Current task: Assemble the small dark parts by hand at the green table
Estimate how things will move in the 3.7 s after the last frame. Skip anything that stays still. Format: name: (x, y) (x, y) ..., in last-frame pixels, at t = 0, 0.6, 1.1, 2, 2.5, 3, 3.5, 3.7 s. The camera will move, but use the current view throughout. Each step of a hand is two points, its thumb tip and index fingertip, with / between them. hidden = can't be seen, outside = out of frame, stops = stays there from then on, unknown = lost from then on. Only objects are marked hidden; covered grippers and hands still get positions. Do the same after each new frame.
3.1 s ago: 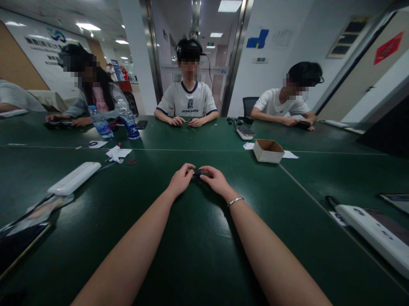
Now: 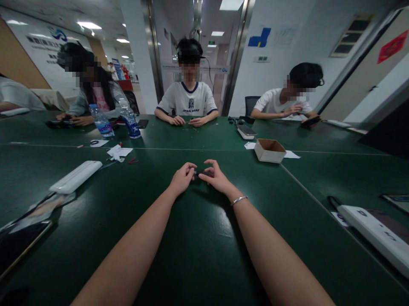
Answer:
right hand: (200, 176)/(204, 165) (201, 175)/(202, 166) (201, 178)/(201, 165) (201, 176)/(200, 166) (200, 177)/(199, 169) (200, 179)/(198, 172) stops

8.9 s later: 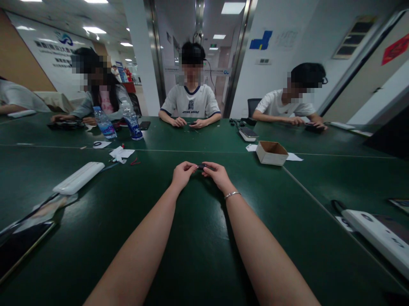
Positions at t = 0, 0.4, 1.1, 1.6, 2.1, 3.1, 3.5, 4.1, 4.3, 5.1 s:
left hand: (196, 166)/(196, 166) (197, 166)/(195, 168) (196, 164)/(194, 170) (195, 163)/(194, 172) (192, 161)/(193, 172) (189, 162)/(191, 175) (191, 162)/(192, 176) (197, 164)/(197, 166) (196, 165)/(195, 161) (196, 165)/(196, 162)
right hand: (202, 169)/(202, 163) (202, 170)/(202, 163) (201, 170)/(201, 163) (201, 170)/(201, 163) (201, 171)/(200, 164) (199, 170)/(198, 166) (200, 166)/(200, 171) (206, 158)/(207, 172) (205, 159)/(205, 171) (202, 166)/(204, 164)

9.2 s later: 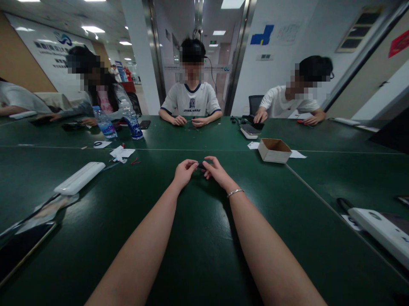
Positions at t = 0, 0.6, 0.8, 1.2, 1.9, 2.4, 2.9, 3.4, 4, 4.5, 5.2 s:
left hand: (199, 164)/(198, 164) (198, 163)/(197, 164) (197, 163)/(196, 164) (197, 163)/(197, 164) (197, 163)/(197, 164) (196, 162)/(197, 170) (196, 163)/(199, 173) (196, 162)/(197, 172) (196, 162)/(198, 171) (196, 162)/(198, 171) (195, 161)/(196, 174)

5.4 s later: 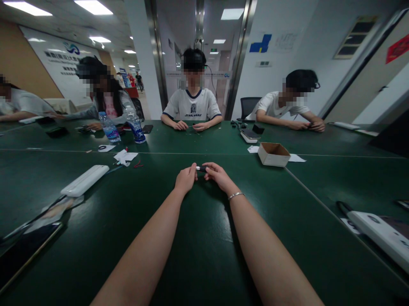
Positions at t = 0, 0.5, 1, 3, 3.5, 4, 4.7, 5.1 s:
small black plastic part with metal tip: hidden hidden hidden (315, 225) (211, 169) (208, 172) (205, 174) (203, 170)
right hand: (204, 169)/(203, 166) (204, 170)/(203, 166) (204, 170)/(202, 167) (305, 228)/(300, 222) (207, 172)/(208, 170) (203, 173)/(202, 170) (201, 177)/(201, 174) (205, 173)/(204, 167)

